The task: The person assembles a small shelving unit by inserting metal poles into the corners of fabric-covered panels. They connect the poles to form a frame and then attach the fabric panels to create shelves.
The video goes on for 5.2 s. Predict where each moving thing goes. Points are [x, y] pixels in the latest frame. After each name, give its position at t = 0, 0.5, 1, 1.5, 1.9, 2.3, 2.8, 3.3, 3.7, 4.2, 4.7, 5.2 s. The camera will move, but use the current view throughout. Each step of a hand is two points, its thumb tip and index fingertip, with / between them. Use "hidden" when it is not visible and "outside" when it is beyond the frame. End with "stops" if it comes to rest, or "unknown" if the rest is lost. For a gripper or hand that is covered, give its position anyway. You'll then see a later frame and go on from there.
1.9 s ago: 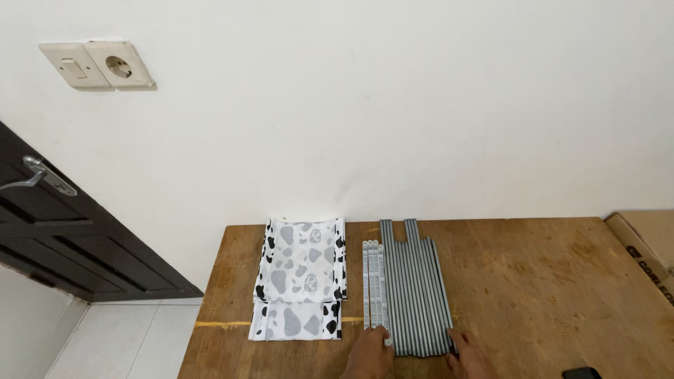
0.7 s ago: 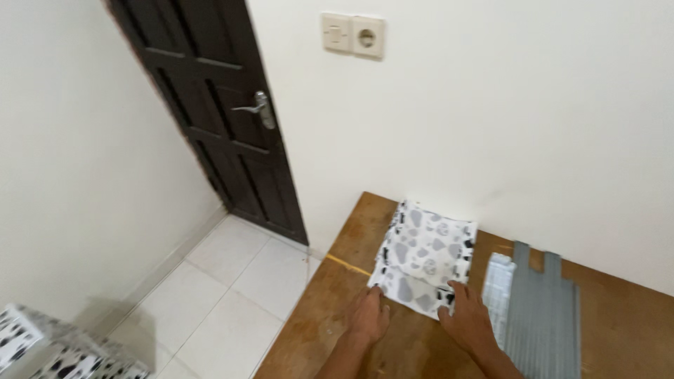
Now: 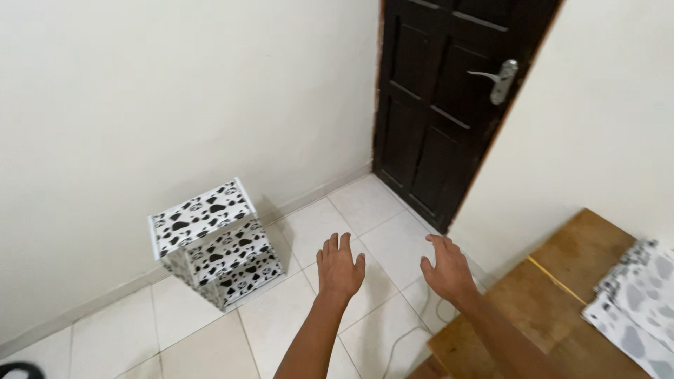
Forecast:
cow-print fabric shelving unit: [216, 247] [216, 247] [216, 247] [216, 247] [216, 247] [216, 247] [216, 232] [223, 233] [224, 234] [224, 231] stops
left hand: [362, 257]/[346, 235] [266, 274]/[245, 263] [224, 280]/[200, 278] [172, 290]/[151, 289] [152, 294]/[135, 295] [156, 269]/[141, 272] [153, 257]/[131, 257] [157, 261]/[146, 259] [148, 255]/[143, 254] stops
right hand: [426, 259]/[430, 237] [321, 246]/[320, 229] [268, 227]/[265, 215] [243, 232]/[243, 221] [241, 224]/[245, 214] [243, 218]/[247, 210] [241, 213]/[246, 202] [246, 210]/[248, 198] [245, 210]/[250, 199] [241, 204]/[246, 195] [242, 205]/[248, 194] [196, 218]/[196, 210]

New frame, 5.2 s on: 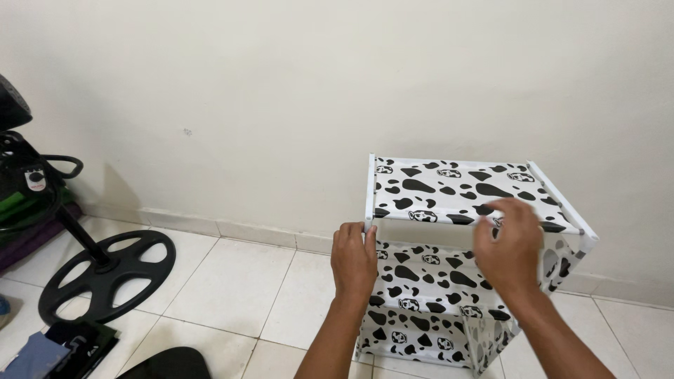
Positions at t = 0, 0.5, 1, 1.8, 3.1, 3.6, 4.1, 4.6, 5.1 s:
cow-print fabric shelving unit: [455, 253] [446, 242] [446, 243] [449, 246] [450, 245] [441, 242] [445, 241] [444, 244] [458, 245]
right hand: [485, 221]/[492, 207] [353, 213]/[360, 229] [354, 211]/[362, 226] [356, 214]/[363, 227] [358, 219]/[364, 234] [361, 216]/[366, 206] [373, 227]/[374, 217] [409, 223]/[415, 213] [378, 226]/[386, 226]

